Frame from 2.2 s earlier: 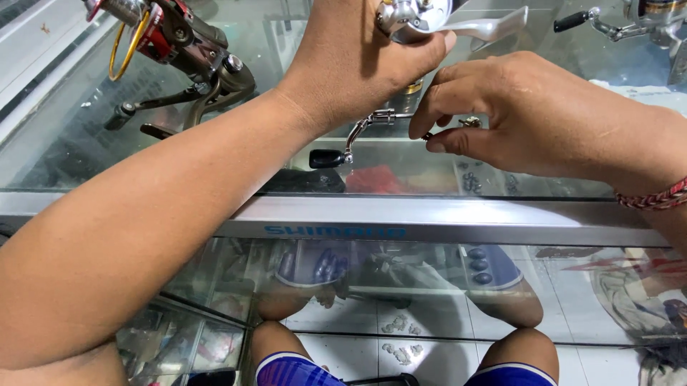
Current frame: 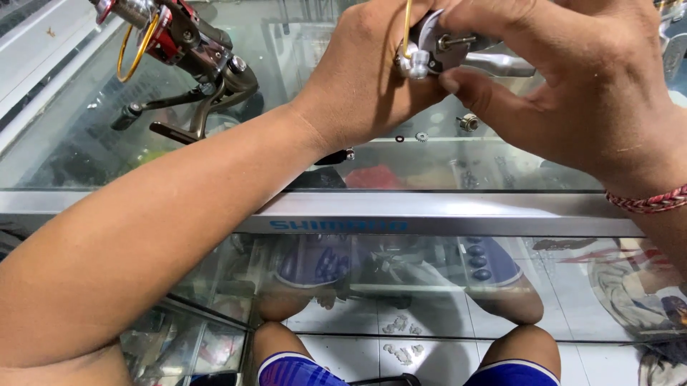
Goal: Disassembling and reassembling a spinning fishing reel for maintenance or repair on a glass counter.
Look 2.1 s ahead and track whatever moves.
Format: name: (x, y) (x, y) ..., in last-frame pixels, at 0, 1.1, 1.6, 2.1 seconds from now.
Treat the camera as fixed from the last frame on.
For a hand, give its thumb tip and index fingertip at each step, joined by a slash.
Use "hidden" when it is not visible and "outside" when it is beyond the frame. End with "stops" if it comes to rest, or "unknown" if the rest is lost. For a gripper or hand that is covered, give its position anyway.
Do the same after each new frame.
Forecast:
crumpled white tissue: hidden (588, 101) (520, 20) (469, 33)
left hand: (462, 68)/(439, 37) (465, 59)/(452, 21) (464, 54)/(449, 36) unknown
right hand: (452, 53)/(455, 21) (584, 126)/(562, 67) (559, 16)/(529, 20) (486, 66)/(466, 61)

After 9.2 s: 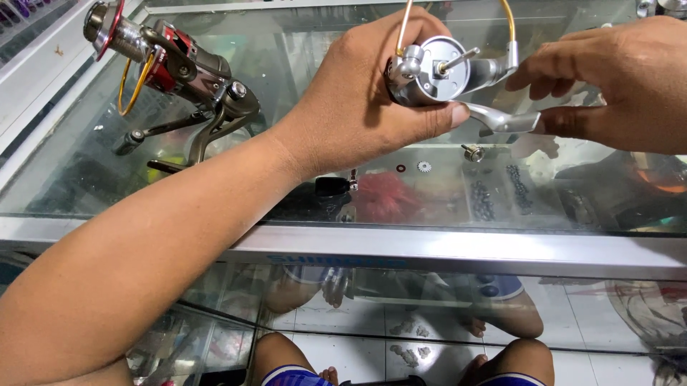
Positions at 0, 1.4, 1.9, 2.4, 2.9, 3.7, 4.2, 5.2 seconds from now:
silver spinning reel body with gold bail: (440, 71) (469, 123) (493, 101) (491, 113) (481, 122) (477, 124) (480, 125) (486, 129)
left hand: (465, 112)/(442, 64) (485, 182)/(491, 111) (400, 152)/(388, 160) (373, 156)/(382, 175) (366, 155)/(387, 167) (377, 156)/(394, 168) (446, 68)/(439, 89) (488, 73)/(492, 114)
right hand: (542, 128)/(514, 81) (508, 230)/(488, 221) (522, 219)/(510, 205) (522, 215)/(511, 216) (515, 220)/(501, 217) (513, 220)/(500, 220) (517, 223)/(500, 226) (519, 220)/(509, 230)

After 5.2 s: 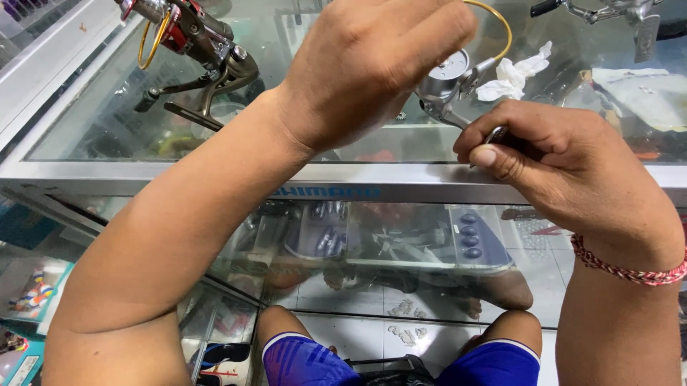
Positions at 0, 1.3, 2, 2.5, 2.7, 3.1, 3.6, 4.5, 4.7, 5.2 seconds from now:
silver spinning reel body with gold bail: (444, 75) (447, 73) (442, 70) (443, 71) (452, 73) (458, 80) (444, 71) stops
left hand: (432, 15)/(437, 49) (431, 51)/(454, 19) (384, 159)/(384, 124) (423, 69)/(422, 48) (415, 64)/(440, 53) (414, 64)/(439, 57) (407, 39)/(410, 48) (365, 125)/(387, 118) (364, 126)/(388, 120) (372, 105)/(383, 104)

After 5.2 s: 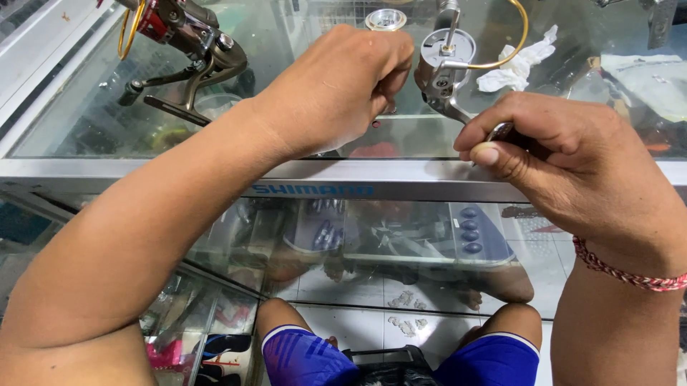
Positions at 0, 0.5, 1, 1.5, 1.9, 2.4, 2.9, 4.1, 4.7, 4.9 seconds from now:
left hand: (366, 97)/(377, 95) (365, 101)/(380, 99) (361, 94)/(382, 102) (372, 98)/(386, 95) (368, 98)/(381, 100) (365, 98)/(381, 105) (353, 104)/(375, 116) (440, 8)/outside (432, 18)/outside (431, 17)/(434, 4)

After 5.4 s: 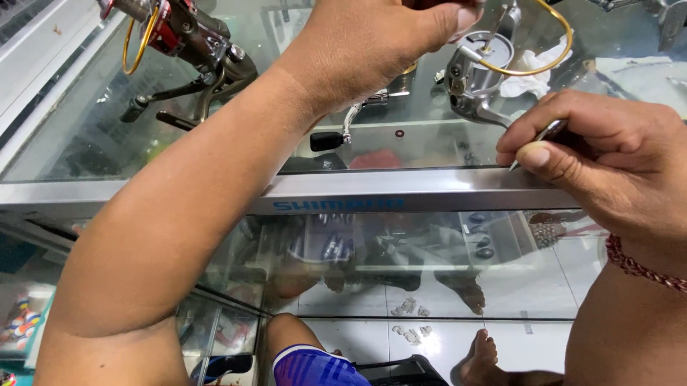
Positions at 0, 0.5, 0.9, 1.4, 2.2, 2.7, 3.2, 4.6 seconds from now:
silver spinning reel body with gold bail: (482, 60) (479, 60) (477, 62) (472, 67) (474, 69) (474, 68) (476, 69) (469, 69)
left hand: (466, 17)/(444, 23) (468, 8)/(434, 12) (487, 17)/outside (492, 10)/(494, 4) (451, 5)/(448, 39) outside/(451, 42) (450, 2)/(449, 44) (477, 35)/(488, 11)

